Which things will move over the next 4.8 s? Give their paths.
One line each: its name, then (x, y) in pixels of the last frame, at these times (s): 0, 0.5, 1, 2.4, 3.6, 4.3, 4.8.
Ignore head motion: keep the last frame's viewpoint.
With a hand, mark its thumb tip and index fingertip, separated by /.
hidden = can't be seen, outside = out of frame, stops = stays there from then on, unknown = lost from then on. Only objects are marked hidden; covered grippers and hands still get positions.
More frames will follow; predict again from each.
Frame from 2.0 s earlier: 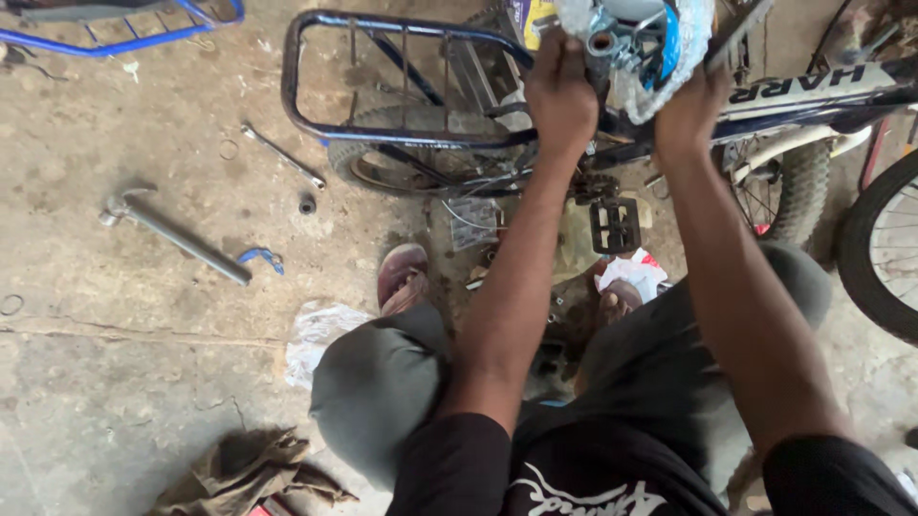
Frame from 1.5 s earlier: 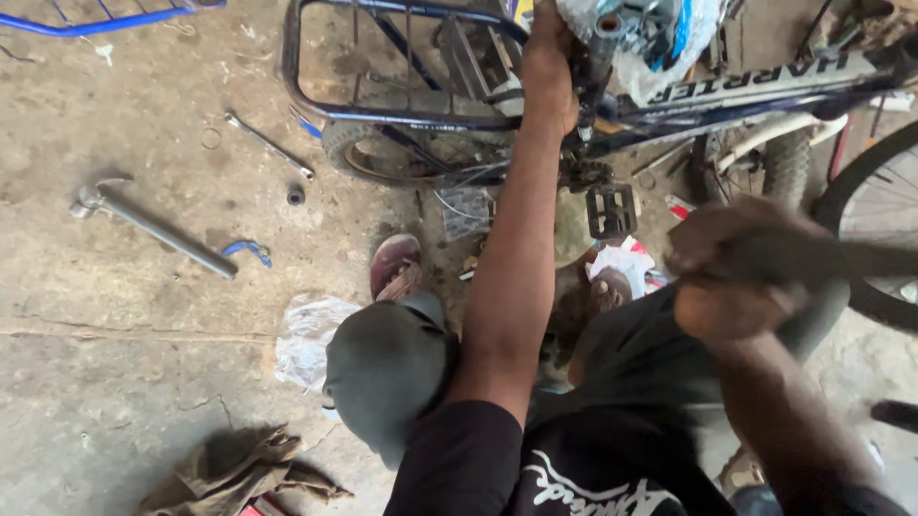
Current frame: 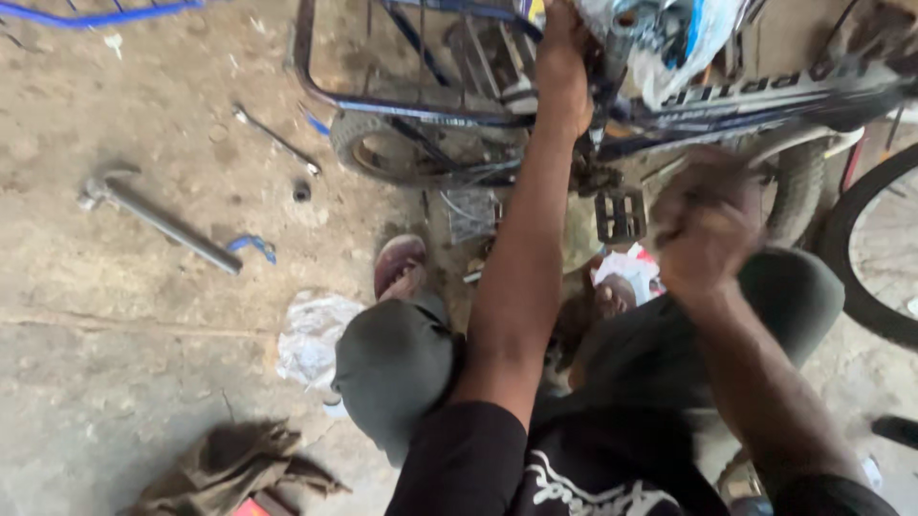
bubble-wrapped blue bicycle saddle: (663, 32) (658, 39) (664, 40) (671, 45) (634, 33) (705, 64) (610, 68)
dark blue Harrier bicycle: (631, 123) (631, 131) (638, 135) (637, 135) (666, 134) (715, 158) (671, 151)
silver ring spanner: (775, 143) (786, 168) (698, 127) (653, 93) (733, 1) hidden hidden
left hand: (555, 28)/(590, 20) (559, 16)/(578, 39) (556, 15)/(584, 35) (577, 34)/(606, 43) (575, 54)/(574, 29) (685, 44)/outside (534, 112)/(525, 104)
right hand: (718, 177)/(668, 163) (707, 215)/(696, 170) (696, 174)/(671, 155) (653, 166)/(629, 161) (747, 11)/(724, 9) outside outside

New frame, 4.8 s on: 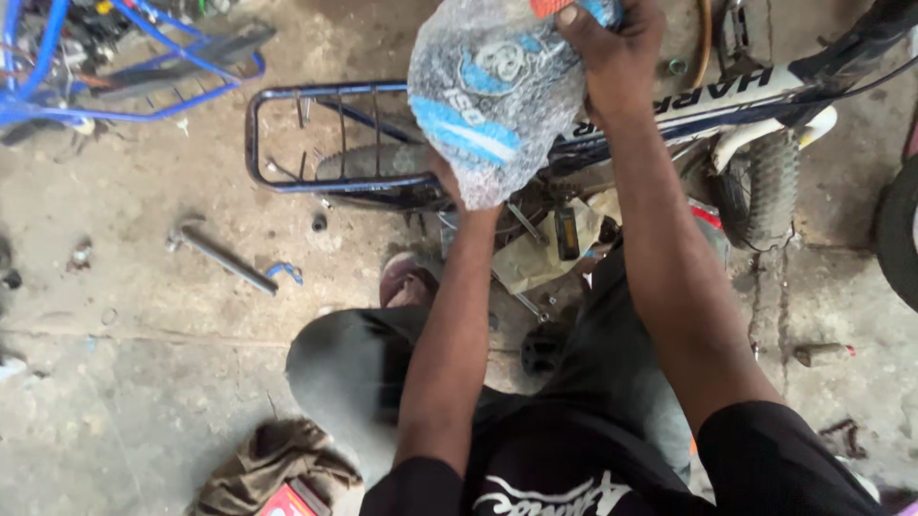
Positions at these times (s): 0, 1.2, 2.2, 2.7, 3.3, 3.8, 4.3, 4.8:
bubble-wrapped blue bicycle saddle: (499, 83) (496, 96) (509, 127) (506, 125) (503, 145) (497, 135) (498, 140) (508, 115)
dark blue Harrier bicycle: (574, 146) (567, 162) (611, 156) (602, 161) (609, 176) (596, 163) stops
left hand: (472, 125)/(466, 118) (491, 128)/(495, 121) (485, 142)/(489, 133) (481, 144)/(485, 135) (477, 172)/(480, 163) (480, 170)/(483, 160) (479, 165)/(482, 155) (469, 121)/(471, 109)
right hand: (569, 11)/outside (531, 97)/(534, 34) (663, 55)/(653, 50) (586, 150)/(583, 123) (625, 121)/(642, 76) (571, 140)/(578, 83) (572, 150)/(583, 80) (538, 188)/(532, 183)

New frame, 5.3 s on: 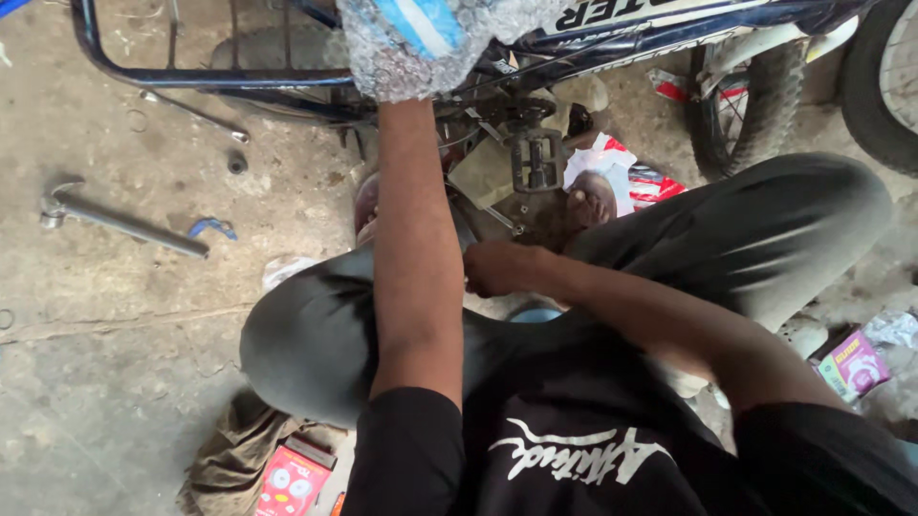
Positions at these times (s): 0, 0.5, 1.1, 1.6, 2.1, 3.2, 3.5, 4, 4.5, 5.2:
bubble-wrapped blue bicycle saddle: (438, 26) outside outside outside hidden hidden hidden hidden hidden hidden
dark blue Harrier bicycle: (531, 60) (543, 55) (557, 51) (554, 48) hidden hidden hidden hidden hidden hidden
silver ring spanner: hidden hidden hidden hidden (552, 214) (559, 40) (547, 27) (559, 35) (549, 45) (550, 156)
right hand: (474, 275)/(462, 268) (493, 168)/(489, 158) (521, 171)/(512, 162) (558, 218)/(557, 207) (533, 222)/(522, 217) (544, 25)/(564, 36) (544, 20)/(561, 27) (537, 22)/(553, 28) (530, 18)/(542, 15) (551, 149)/(521, 114)

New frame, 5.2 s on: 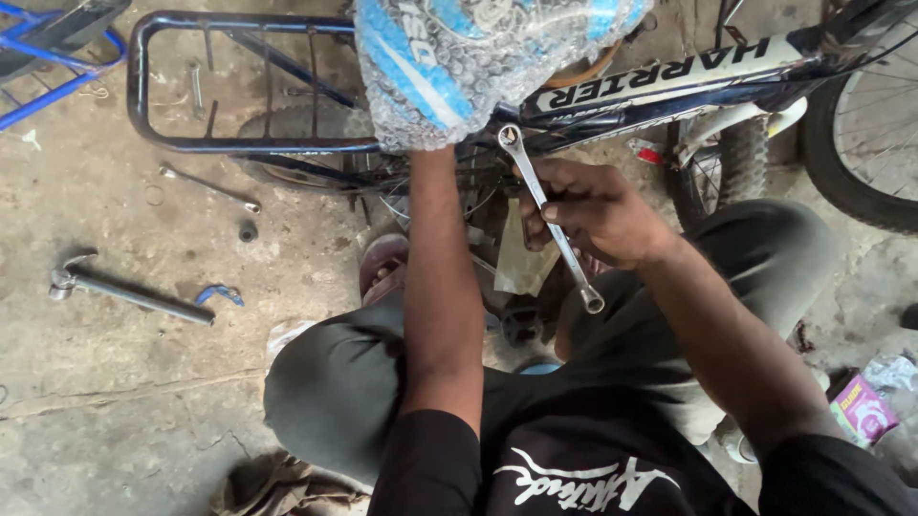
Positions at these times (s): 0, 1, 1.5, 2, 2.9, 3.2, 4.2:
silver ring spanner: (551, 218) (533, 135) (529, 110) (512, 137) (515, 133) (520, 200) (530, 113)
right hand: (551, 212)/(522, 183) (517, 129)/(532, 117) (509, 92)/(528, 98) (502, 116)/(512, 124) (495, 120)/(492, 135) (521, 198)/(528, 191) (526, 99)/(536, 104)

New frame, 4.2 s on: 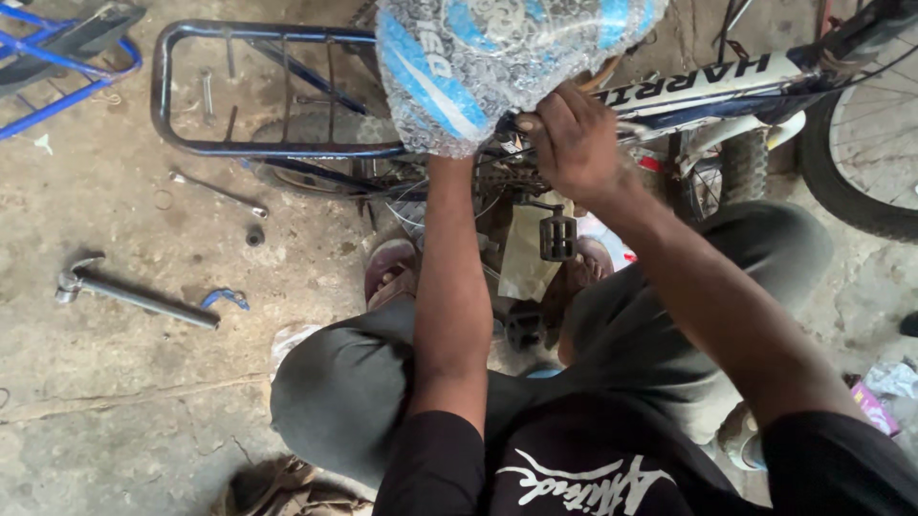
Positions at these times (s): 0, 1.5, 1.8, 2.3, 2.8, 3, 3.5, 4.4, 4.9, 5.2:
bubble-wrapped blue bicycle saddle: hidden (515, 33) (515, 33) outside (529, 10) (524, 5) (530, 28) (526, 19) (527, 18) (535, 26)
dark blue Harrier bicycle: hidden hidden (599, 111) (579, 108) (571, 108) (570, 102) (571, 113) (568, 108) (563, 117) (571, 123)
silver ring spanner: (548, 126) (565, 128) (570, 114) (568, 102) (560, 121) (561, 109) (569, 135) (575, 118) (530, 139) (543, 148)
right hand: (544, 112)/(554, 117) (538, 112)/(543, 106) (538, 105)/(544, 96) (535, 99)/(558, 102) (530, 110)/(537, 110) (544, 98)/(563, 104) (548, 128)/(567, 129) (546, 111)/(567, 109) (509, 116)/(513, 125) (522, 124)/(526, 137)

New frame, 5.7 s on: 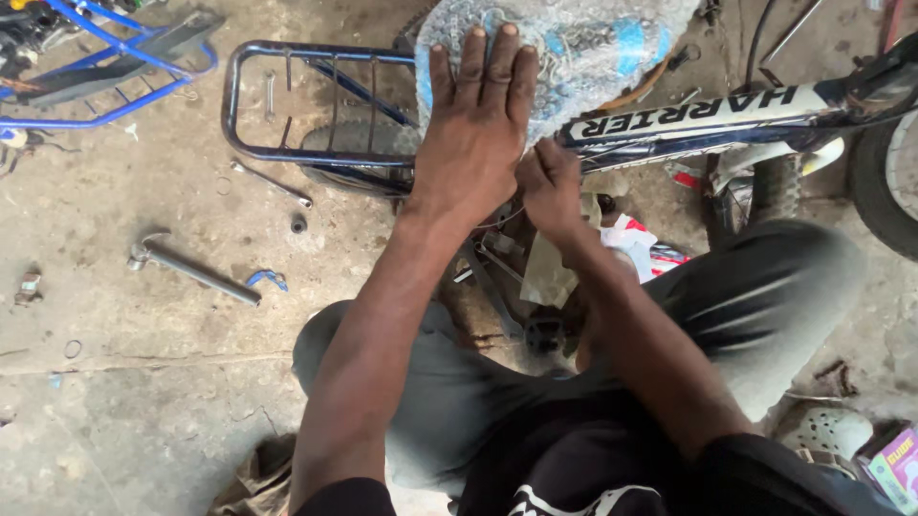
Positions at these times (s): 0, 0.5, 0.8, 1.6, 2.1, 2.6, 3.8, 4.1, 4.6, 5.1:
dark blue Harrier bicycle: (574, 148) (575, 138) (572, 144) (564, 153) (566, 138) (577, 137) (557, 133) (572, 127) (586, 134) (600, 164)
silver ring spanner: (548, 166) (566, 148) (540, 173) (540, 183) (555, 164) (573, 143) (553, 127) (572, 124) (562, 151) hidden
left hand: (494, 122)/(524, 41) (492, 122)/(524, 41) (501, 121)/(521, 38) (499, 129)/(516, 49) (512, 118)/(525, 42) (495, 117)/(522, 43) (450, 144)/(441, 123) (491, 113)/(485, 98) (486, 158)/(478, 127) (495, 199)/(495, 183)
right hand: (518, 152)/(526, 161) (553, 133)/(563, 130) (515, 154)/(513, 159) (522, 152)/(525, 168) (510, 145)/(506, 136) (551, 128)/(564, 132) (531, 113)/(549, 112) (546, 109)/(562, 106) (549, 141)/(558, 139) (546, 180)/(546, 158)

